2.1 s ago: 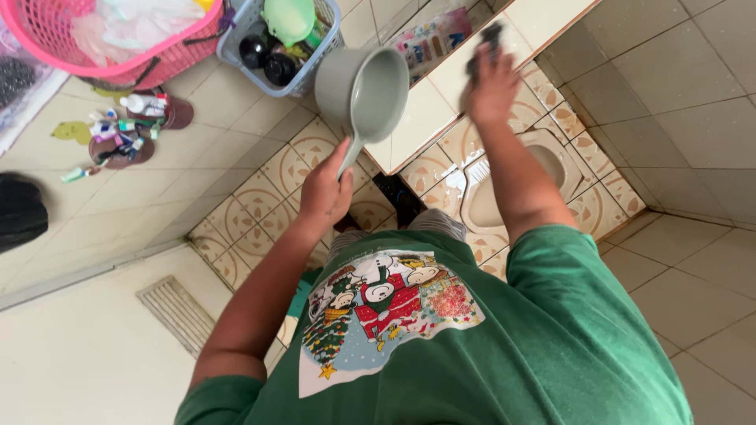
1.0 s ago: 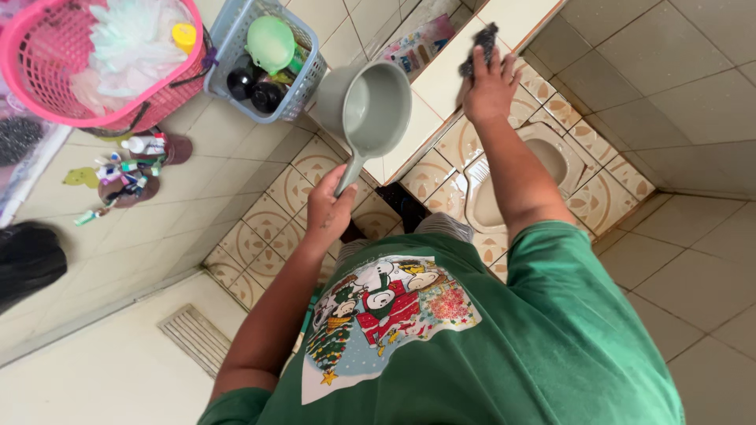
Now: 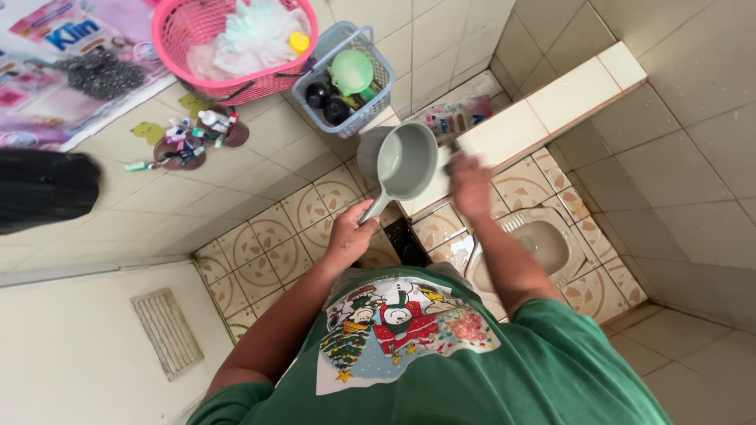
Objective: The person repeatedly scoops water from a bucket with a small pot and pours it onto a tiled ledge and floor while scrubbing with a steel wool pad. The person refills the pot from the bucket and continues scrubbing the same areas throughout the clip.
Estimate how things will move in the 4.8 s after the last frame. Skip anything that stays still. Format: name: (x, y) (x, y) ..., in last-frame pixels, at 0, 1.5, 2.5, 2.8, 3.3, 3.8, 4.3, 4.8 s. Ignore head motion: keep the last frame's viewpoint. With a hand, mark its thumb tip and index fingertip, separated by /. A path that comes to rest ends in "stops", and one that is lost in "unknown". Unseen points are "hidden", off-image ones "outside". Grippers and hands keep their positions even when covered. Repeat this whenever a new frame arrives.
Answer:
gray plastic water dipper: (399, 161) (358, 180) (338, 175) (340, 175) (343, 176) (340, 183) (344, 181) (422, 134)
dark steel wool pad: (454, 157) (480, 153) (383, 161) (368, 131) (381, 130) (367, 129) (385, 160) (527, 113)
left hand: (377, 218)/(374, 202) (322, 222)/(326, 211) (321, 232)/(323, 220) (322, 233)/(325, 221) (325, 232)/(327, 221) (323, 238)/(325, 226) (332, 236)/(329, 221) (380, 204)/(384, 186)
right hand: (457, 177)/(459, 159) (466, 174)/(474, 155) (393, 181)/(379, 160) (379, 143)/(369, 125) (384, 146)/(378, 127) (372, 152)/(359, 131) (395, 177)/(382, 155) (507, 130)/(512, 111)

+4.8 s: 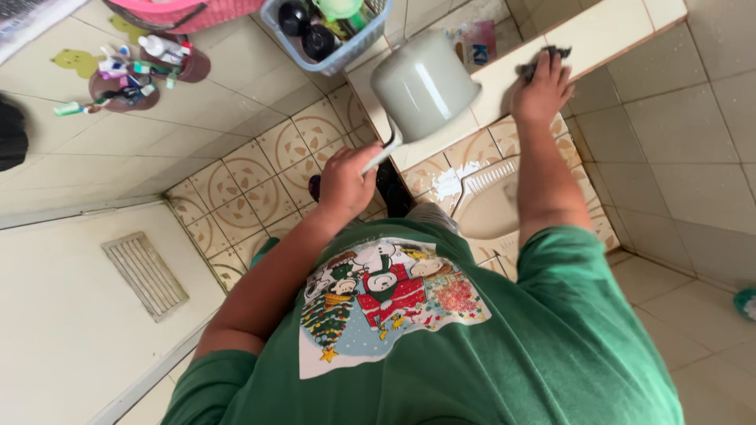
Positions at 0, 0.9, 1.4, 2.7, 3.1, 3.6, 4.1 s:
gray plastic water dipper: (425, 87) (380, 121) (386, 124) (390, 120) (387, 117) (378, 127) (361, 139)
dark steel wool pad: (542, 61) (416, 144) (419, 145) (447, 116) (511, 57) (539, 66) (477, 83)
left hand: (373, 169)/(379, 149) (353, 188)/(351, 172) (358, 187)/(355, 171) (359, 185)/(357, 169) (357, 184)/(354, 167) (351, 188)/(348, 174) (344, 198)/(342, 184)
right hand: (516, 81)/(525, 58) (429, 146)/(425, 126) (432, 149)/(427, 127) (455, 137)/(454, 113) (501, 80)/(508, 61) (516, 83)/(533, 50) (470, 93)/(475, 72)

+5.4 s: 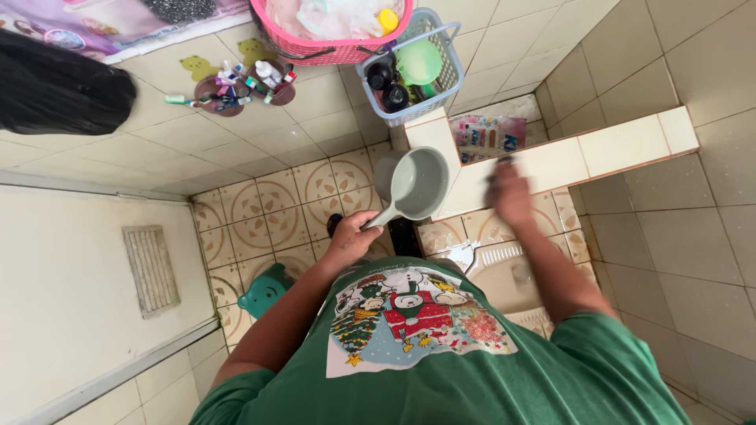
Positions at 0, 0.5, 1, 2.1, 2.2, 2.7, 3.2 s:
gray plastic water dipper: (412, 183) (412, 178) (392, 178) (379, 184) (379, 183) (398, 172) (422, 171)
dark steel wool pad: (499, 174) (560, 153) (428, 138) (450, 126) (447, 126) (441, 151) (515, 159)
left hand: (381, 227)/(381, 214) (381, 226)/(382, 215) (368, 226)/(367, 216) (350, 233)/(350, 224) (350, 233)/(350, 223) (361, 222)/(361, 211) (383, 219)/(384, 208)
right hand: (494, 186)/(495, 171) (536, 162)/(551, 149) (430, 158)/(430, 132) (442, 133)/(442, 115) (443, 146)/(441, 126) (448, 173)/(445, 148) (512, 184)/(511, 171)

